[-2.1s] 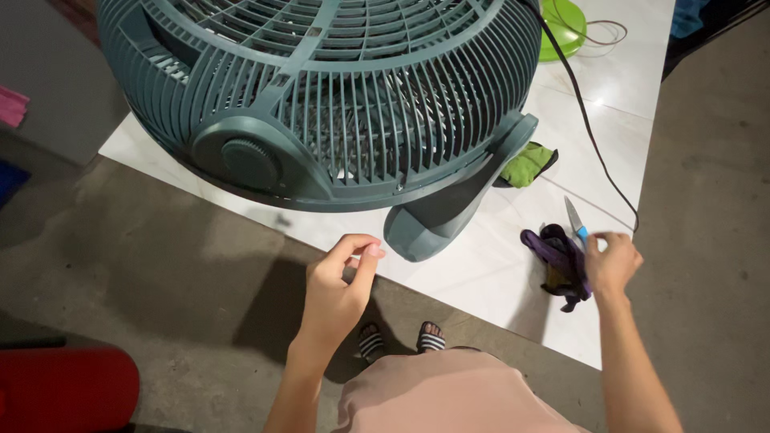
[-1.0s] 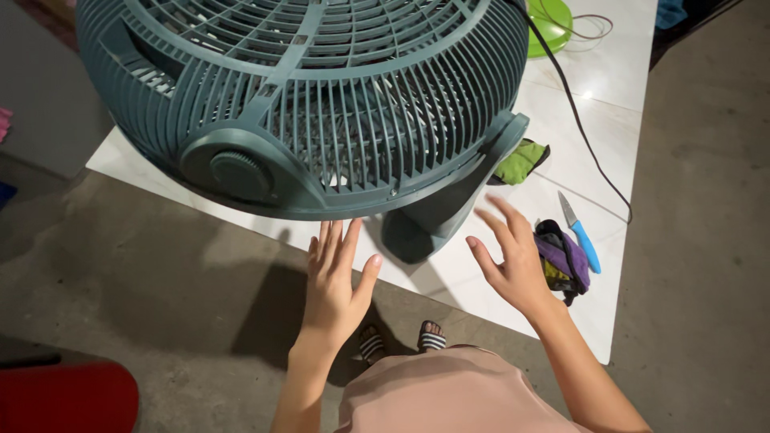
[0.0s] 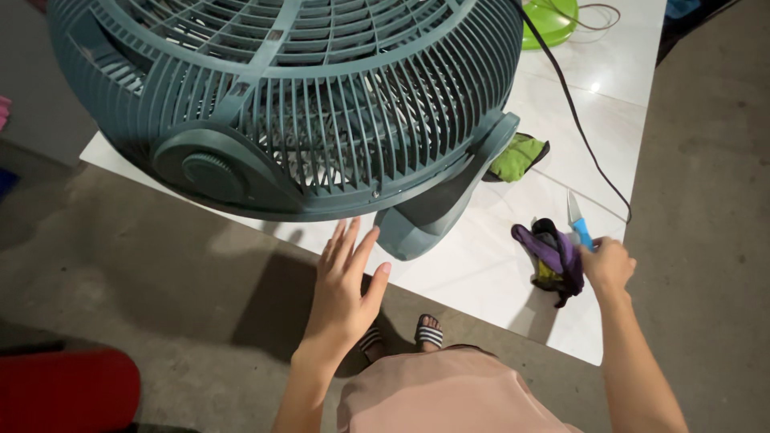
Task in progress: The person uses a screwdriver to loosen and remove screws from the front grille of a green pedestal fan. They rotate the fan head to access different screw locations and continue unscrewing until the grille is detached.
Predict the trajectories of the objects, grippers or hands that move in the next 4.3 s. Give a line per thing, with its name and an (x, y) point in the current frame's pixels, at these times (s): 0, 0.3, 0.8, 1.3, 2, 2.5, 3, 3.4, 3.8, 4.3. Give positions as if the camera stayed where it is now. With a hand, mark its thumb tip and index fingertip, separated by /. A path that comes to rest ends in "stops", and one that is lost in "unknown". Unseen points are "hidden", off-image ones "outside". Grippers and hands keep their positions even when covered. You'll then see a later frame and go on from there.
blue-handled knife: (580, 227) (603, 216) (489, 158) (495, 126) (576, 212) (550, 241) (514, 238) stops
small black screwdriver: hidden hidden hidden hidden hidden (240, 114) (240, 114) (240, 114) (236, 123) (150, 190)
left hand: (386, 267)/(374, 233) (376, 265)/(377, 246) (335, 283)/(325, 250) (327, 281)/(317, 249) (326, 269)/(319, 254) (251, 284)/(242, 266) (159, 244)/(161, 230) (126, 225)/(129, 215) (105, 191)/(113, 185) (155, 195)/(172, 181)
right hand: (577, 244)/(593, 244) (623, 235)/(641, 225) (519, 158)/(512, 127) (512, 128)/(513, 92) (605, 208)/(607, 216) (543, 241)/(562, 238) (333, 234)/(340, 242) (230, 143)/(247, 136) (239, 130)/(248, 134) (176, 208)/(178, 198)

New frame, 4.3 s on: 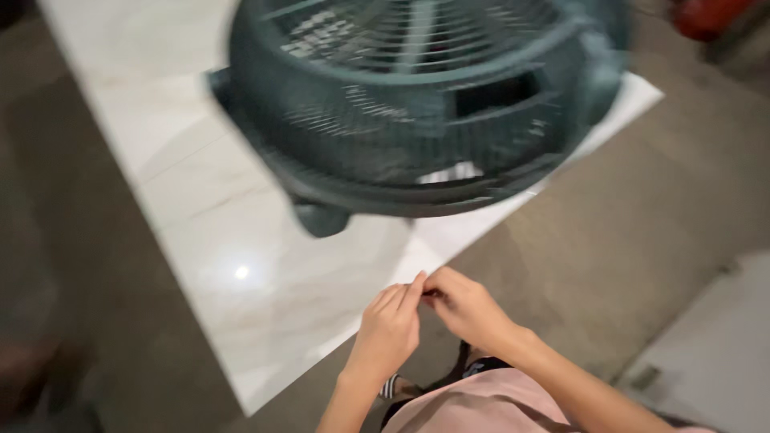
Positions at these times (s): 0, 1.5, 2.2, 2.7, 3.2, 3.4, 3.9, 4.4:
small black screwdriver: (427, 292) hidden hidden outside outside outside outside hidden
left hand: (412, 307)/(421, 270) outside outside outside outside outside/(654, 3) outside outside
right hand: (432, 295)/(426, 286) (643, 77)/(627, 74) (602, 69)/(585, 82) (636, 24)/(582, 46) (624, 22)/(569, 50) (614, 51)/(605, 65) (675, 2)/outside (682, 12)/outside

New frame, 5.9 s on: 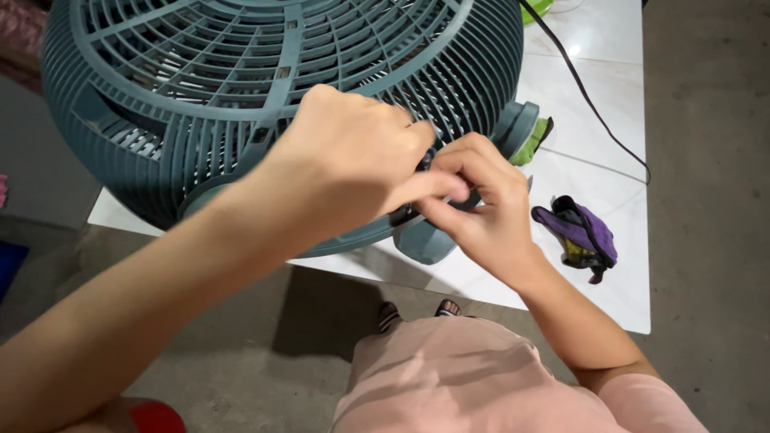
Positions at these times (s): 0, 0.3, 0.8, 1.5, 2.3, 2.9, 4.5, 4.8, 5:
small black screwdriver: (423, 165) (420, 183) (409, 167) (387, 136) (367, 130) (315, 151) hidden hidden (204, 173)
tiny metal screw: hidden hidden hidden hidden (412, 178) (490, 145) (504, 96) hidden hidden
left hand: (456, 191)/(399, 164) (415, 191)/(410, 172) (426, 201)/(420, 166) (415, 151)/(380, 122) (390, 139)/(349, 109) (324, 146)/(289, 132) unknown
right hand: (420, 197)/(433, 174) (416, 199)/(426, 176) (424, 203)/(428, 181) (419, 210)/(425, 195) (428, 214)/(424, 204) (488, 152)/(502, 148) (500, 98)/(509, 90) (480, 137)/(488, 118) (523, 128)/(524, 121)

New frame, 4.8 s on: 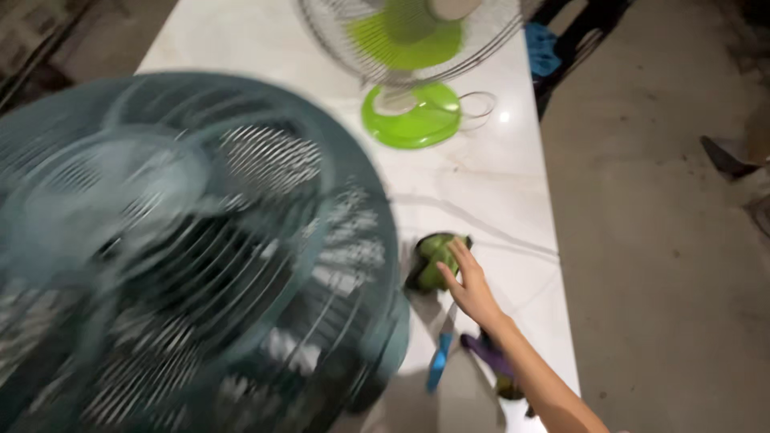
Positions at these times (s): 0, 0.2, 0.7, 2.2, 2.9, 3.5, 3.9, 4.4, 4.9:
dark green plastic fan: (168, 259) (168, 259) (168, 259) (264, 308) (314, 300) (266, 309) stops
left hand: (162, 390)/(152, 384) outside outside outside outside outside outside outside outside
right hand: (441, 267)/(449, 246) (473, 300)/(474, 290) outside (515, 333)/(489, 290) (467, 421)/(471, 384) outside outside outside outside

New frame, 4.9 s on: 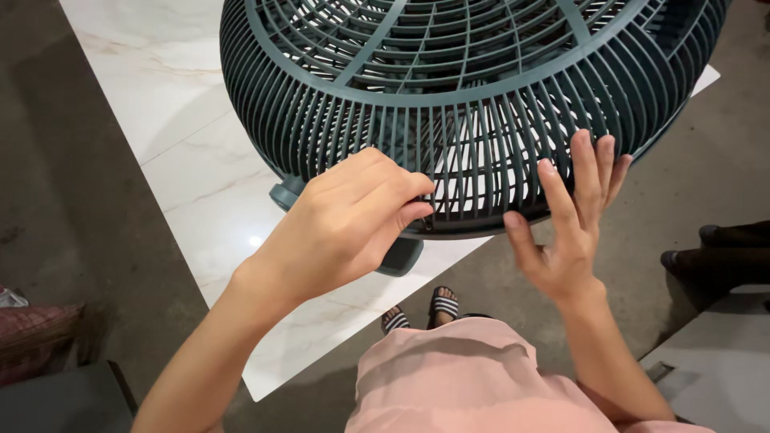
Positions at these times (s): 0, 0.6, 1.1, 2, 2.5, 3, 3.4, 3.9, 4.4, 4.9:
small black screwdriver: (423, 200) (438, 200) hidden hidden (444, 213) hidden hidden hidden (443, 207) hidden
left hand: (418, 211)/(420, 190) (436, 217)/(446, 184) (450, 215)/(416, 208) (459, 217)/(416, 212) (411, 227)/(427, 209) (438, 227)/(420, 213) (453, 229)/(425, 207) (447, 222)/(410, 207) (436, 225)/(429, 188) (455, 215)/(414, 195)
right hand: (508, 208)/(543, 163) (513, 211)/(547, 164) (512, 209)/(543, 167) (420, 236)/(462, 216) (430, 212)/(447, 219) (422, 221)/(446, 204) (423, 216)/(449, 215) (435, 214)/(438, 204) (427, 207)/(449, 207) (417, 220)/(439, 191)

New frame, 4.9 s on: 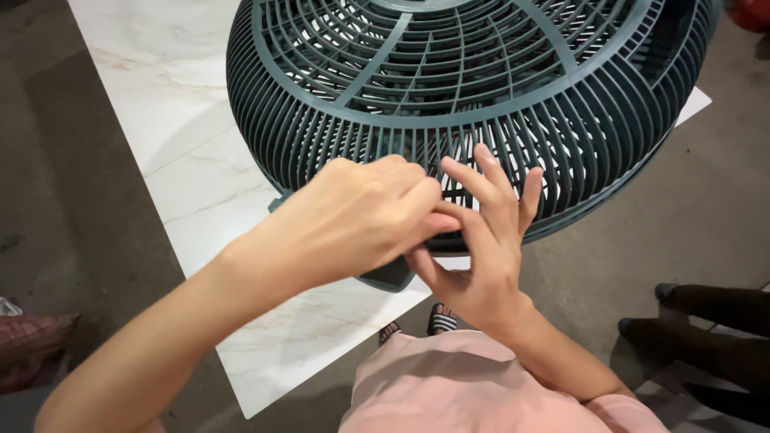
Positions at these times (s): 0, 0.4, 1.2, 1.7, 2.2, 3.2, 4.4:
left hand: (447, 229)/(407, 210) (456, 225)/(372, 219) (444, 236)/(407, 200) (444, 230)/(395, 206) (438, 223)/(408, 202) (413, 235)/(419, 219) (433, 212)/(371, 207)
right hand: (413, 233)/(434, 206) (425, 231)/(454, 202) (407, 221)/(438, 212) (403, 221)/(432, 213) (411, 229)/(433, 196) (431, 223)/(425, 206) (437, 222)/(434, 190)

